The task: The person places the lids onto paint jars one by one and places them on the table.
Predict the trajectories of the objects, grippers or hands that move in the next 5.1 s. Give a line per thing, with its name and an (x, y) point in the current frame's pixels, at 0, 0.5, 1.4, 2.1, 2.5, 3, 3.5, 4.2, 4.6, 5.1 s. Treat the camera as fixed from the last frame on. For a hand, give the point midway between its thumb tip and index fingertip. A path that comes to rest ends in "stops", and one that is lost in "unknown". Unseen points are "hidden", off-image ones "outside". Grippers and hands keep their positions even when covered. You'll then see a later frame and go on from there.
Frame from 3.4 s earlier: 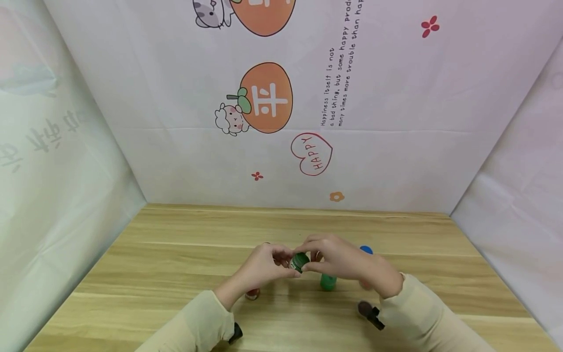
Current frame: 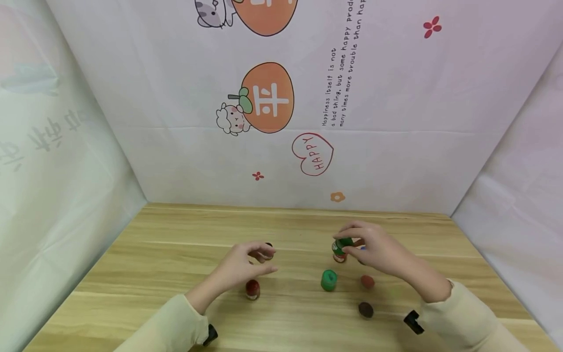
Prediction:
green paint jar with lid: (340, 246) (353, 257) (349, 269) stops
reddish-brown paint jar: (252, 289) (252, 289) (252, 291) (252, 290) (253, 286) (256, 281) (261, 271) (268, 267) (272, 268) (277, 263)
reddish-brown jar lid: (368, 282) (368, 282) (368, 282) (368, 282) (368, 282) (367, 282) (369, 279) (366, 276) (365, 271) (360, 266)
left hand: (282, 260) (269, 283) (259, 294) (261, 294) (262, 293) (266, 286) (271, 276) (278, 270) (280, 270) (285, 265)
right hand: (343, 245) (355, 258) (349, 267) (352, 265) (360, 267) (367, 278) (366, 284) (366, 279) (366, 276) (361, 271)

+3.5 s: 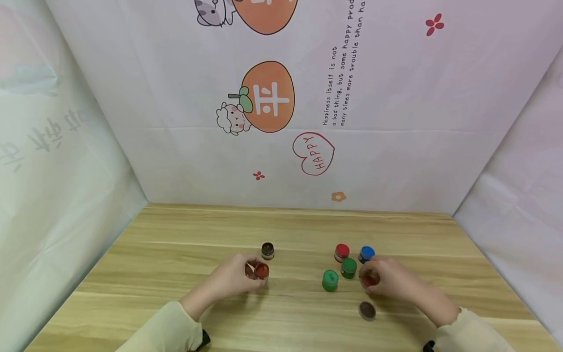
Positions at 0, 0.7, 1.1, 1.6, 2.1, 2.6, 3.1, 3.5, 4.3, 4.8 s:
reddish-brown paint jar: (261, 272) (268, 267) (273, 268) (278, 264) (287, 263) (292, 264) (294, 266) stops
reddish-brown jar lid: (370, 280) (367, 276) (367, 271) (361, 266) (345, 259) (324, 258) (309, 262) (303, 263) stops
left hand: (272, 277) (278, 270) (281, 270) (286, 266) (294, 266) (299, 266) (302, 269) stops
right hand: (368, 285) (367, 280) (368, 276) (362, 271) (346, 266) (325, 262) (310, 266) (303, 267) (301, 267) (300, 263)

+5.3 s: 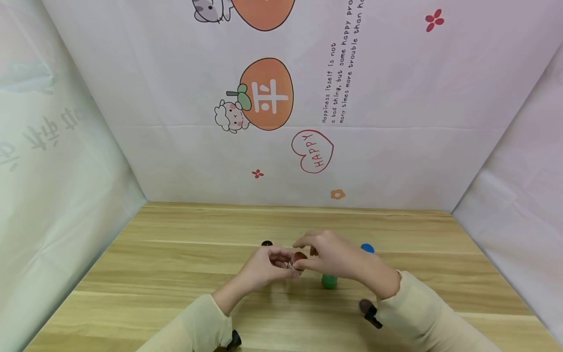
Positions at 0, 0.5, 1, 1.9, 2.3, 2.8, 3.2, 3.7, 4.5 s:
right hand: (300, 260) (302, 266) (303, 265) (307, 268) (301, 265) (298, 258) (303, 265) (306, 270) (302, 261)

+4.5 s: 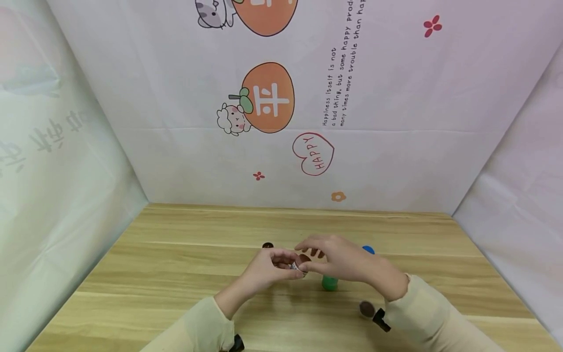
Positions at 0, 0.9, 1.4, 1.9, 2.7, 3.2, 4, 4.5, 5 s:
reddish-brown paint jar: (298, 266) (298, 265) (298, 266) (299, 266) (297, 262) (302, 260) (334, 264) (350, 271) (363, 272)
reddish-brown jar lid: (304, 260) (304, 261) (303, 261) (304, 262) (301, 258) (305, 255) (337, 260) (353, 268) (365, 268)
left hand: (307, 267) (308, 267) (307, 265) (307, 266) (303, 263) (305, 258) (282, 242) (276, 243) (278, 251)
right hand: (303, 261) (302, 260) (305, 261) (307, 266) (305, 261) (309, 258) (339, 263) (355, 270) (368, 270)

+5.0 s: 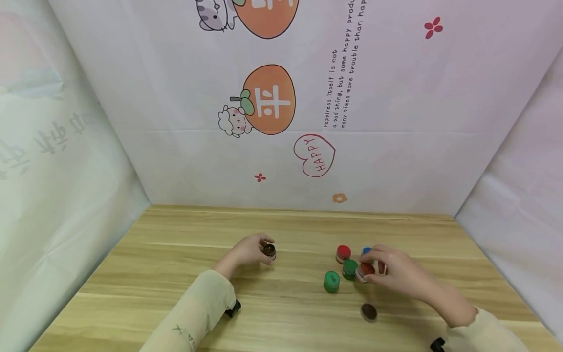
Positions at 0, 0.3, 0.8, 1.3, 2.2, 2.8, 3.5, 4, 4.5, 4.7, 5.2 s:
reddish-brown paint jar: (364, 274) (367, 274) (370, 281) stops
dark brown paint jar: (269, 252) (268, 252) (269, 251) (268, 251) (273, 251) (276, 253) (282, 261) (289, 264) (296, 266) stops
dark brown jar lid: (369, 312) (369, 312) (369, 312) (369, 312) (369, 312) (368, 311) (350, 282) (330, 267) (306, 260) stops
left hand: (280, 252) (279, 255) (277, 255) (278, 255) (283, 253) (286, 257) (292, 264) (298, 266) (305, 268) stops
right hand: (369, 271) (372, 273) (374, 277) (373, 277) (369, 313) (371, 316) (352, 285) (332, 272) (310, 266) stops

